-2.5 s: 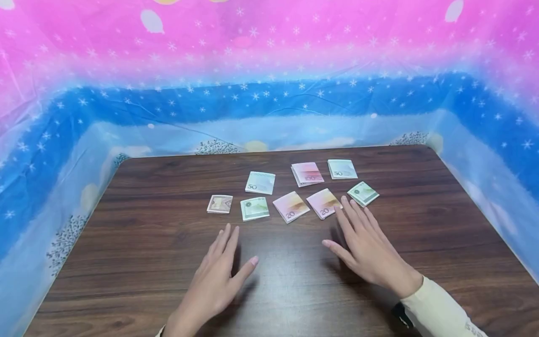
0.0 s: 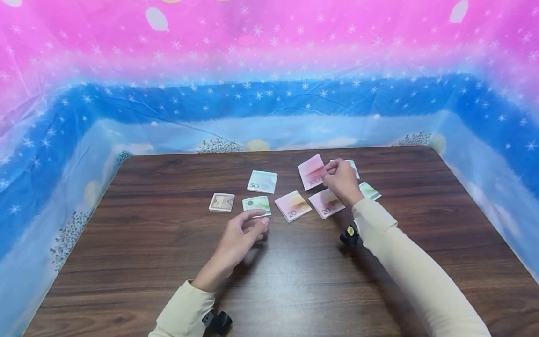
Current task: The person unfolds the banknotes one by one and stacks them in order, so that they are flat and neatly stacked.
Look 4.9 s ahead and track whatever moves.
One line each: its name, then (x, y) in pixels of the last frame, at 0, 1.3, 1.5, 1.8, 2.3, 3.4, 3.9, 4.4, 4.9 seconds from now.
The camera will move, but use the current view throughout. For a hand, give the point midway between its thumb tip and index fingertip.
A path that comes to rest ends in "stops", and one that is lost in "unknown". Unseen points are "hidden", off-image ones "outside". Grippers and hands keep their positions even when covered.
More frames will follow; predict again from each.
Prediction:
pink 100 banknote: (312, 172) (288, 231) (288, 231) (288, 231) (286, 232) (297, 234) (296, 236) (292, 249) (291, 252)
left hand: (262, 214) (273, 226) (275, 225) (280, 223) (281, 224) (269, 227) (263, 229) (261, 241) (261, 240)
right hand: (317, 173) (291, 230) (285, 229) (281, 231) (278, 233) (304, 229) (308, 230) (312, 240) (312, 238)

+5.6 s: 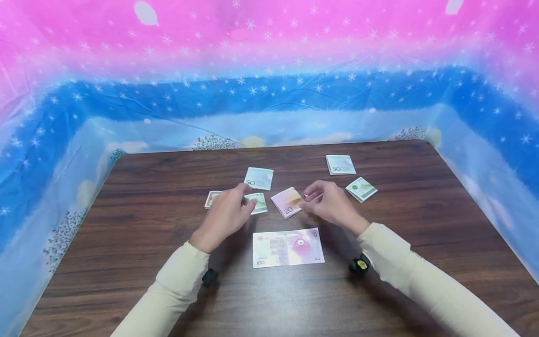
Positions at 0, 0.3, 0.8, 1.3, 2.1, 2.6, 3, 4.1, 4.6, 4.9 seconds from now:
pale green 50 banknote: (259, 178) (259, 178) (261, 177) (265, 176) (274, 180) (271, 207) (276, 217) (285, 223) (288, 226) (287, 226)
left hand: (250, 193) (252, 184) (258, 187) (261, 192) (254, 181) (251, 204) (257, 212) (268, 215) (259, 221) (255, 222)
right hand: (297, 199) (284, 183) (276, 176) (275, 172) (281, 178) (282, 203) (283, 215) (284, 221) (302, 219) (305, 222)

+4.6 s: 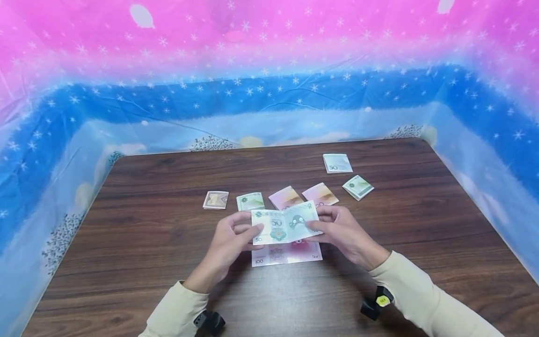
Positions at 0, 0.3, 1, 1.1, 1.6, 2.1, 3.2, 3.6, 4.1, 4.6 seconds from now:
pale green 50 banknote: (286, 225) (284, 225) (284, 243) (285, 244) (285, 245) stops
pale green 50 banknote: (338, 163) (338, 163) (338, 163) (338, 163) (338, 163) (338, 163) (337, 164) (337, 159) (319, 176) (287, 214)
left hand: (257, 220) (253, 222) (255, 236) (256, 237) (255, 236) (255, 222) (254, 222) (254, 222) (254, 216) (266, 218)
right hand: (300, 218) (302, 221) (304, 237) (304, 238) (304, 235) (322, 196) (335, 167) (339, 161) (323, 177) (295, 214)

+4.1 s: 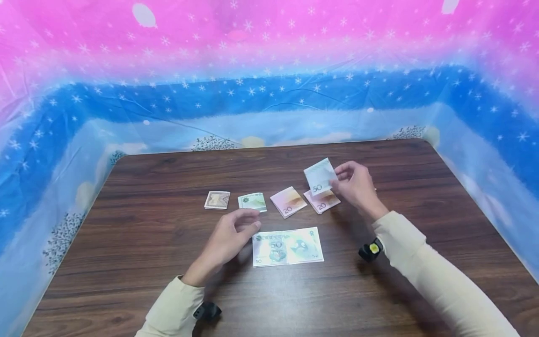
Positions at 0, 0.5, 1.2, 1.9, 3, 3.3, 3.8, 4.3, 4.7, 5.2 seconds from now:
pale green 50 banknote: (321, 177) (289, 215) (284, 223) (283, 223) (286, 227) (286, 240) (286, 246) stops
left hand: (256, 217) (268, 219) (274, 215) (273, 215) (253, 223) (255, 232) (256, 236) (256, 232) (253, 229) (250, 228)
right hand: (325, 178) (297, 215) (281, 222) (280, 223) (304, 220) (304, 229) (304, 233) (308, 225) (318, 206) (332, 191)

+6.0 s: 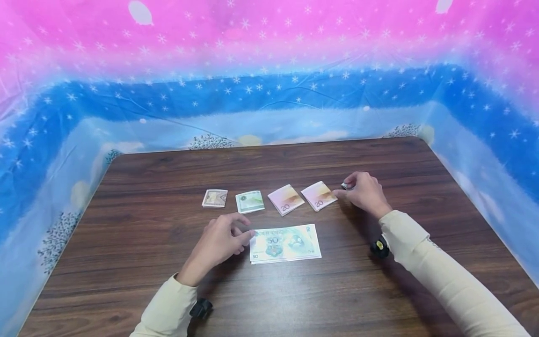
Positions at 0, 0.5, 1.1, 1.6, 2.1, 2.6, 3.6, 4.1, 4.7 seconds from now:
pink and orange 20 banknote: (319, 196) (318, 195) (319, 194) (319, 188) (286, 215) (283, 217) (283, 220) (286, 220) (287, 225)
left hand: (249, 227) (250, 226) (251, 225) (257, 215) (267, 214) (268, 212) (274, 213) (264, 216) (255, 222)
right hand: (332, 187) (317, 195) (324, 190) (323, 186) (293, 212) (285, 217) (276, 221) (291, 217) (297, 220)

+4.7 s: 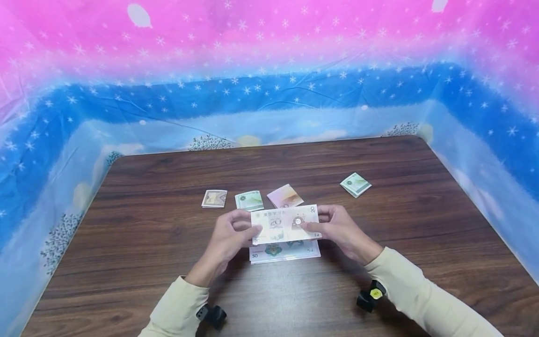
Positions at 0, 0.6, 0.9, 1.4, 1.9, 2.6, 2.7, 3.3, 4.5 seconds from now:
pink and orange 20 banknote: (286, 225) (283, 240) stops
pink and orange 20 banknote: (286, 197) (286, 197) (286, 197) (286, 197) (286, 197) (285, 198) (285, 198) (291, 200) (279, 208)
left hand: (254, 222) (254, 233) (252, 234) (252, 228) (275, 221) (280, 223) (280, 222) (277, 221) (264, 209)
right hand: (296, 219) (299, 230) (299, 231) (300, 227) (297, 203) (297, 196) (297, 195) (298, 196) (287, 210)

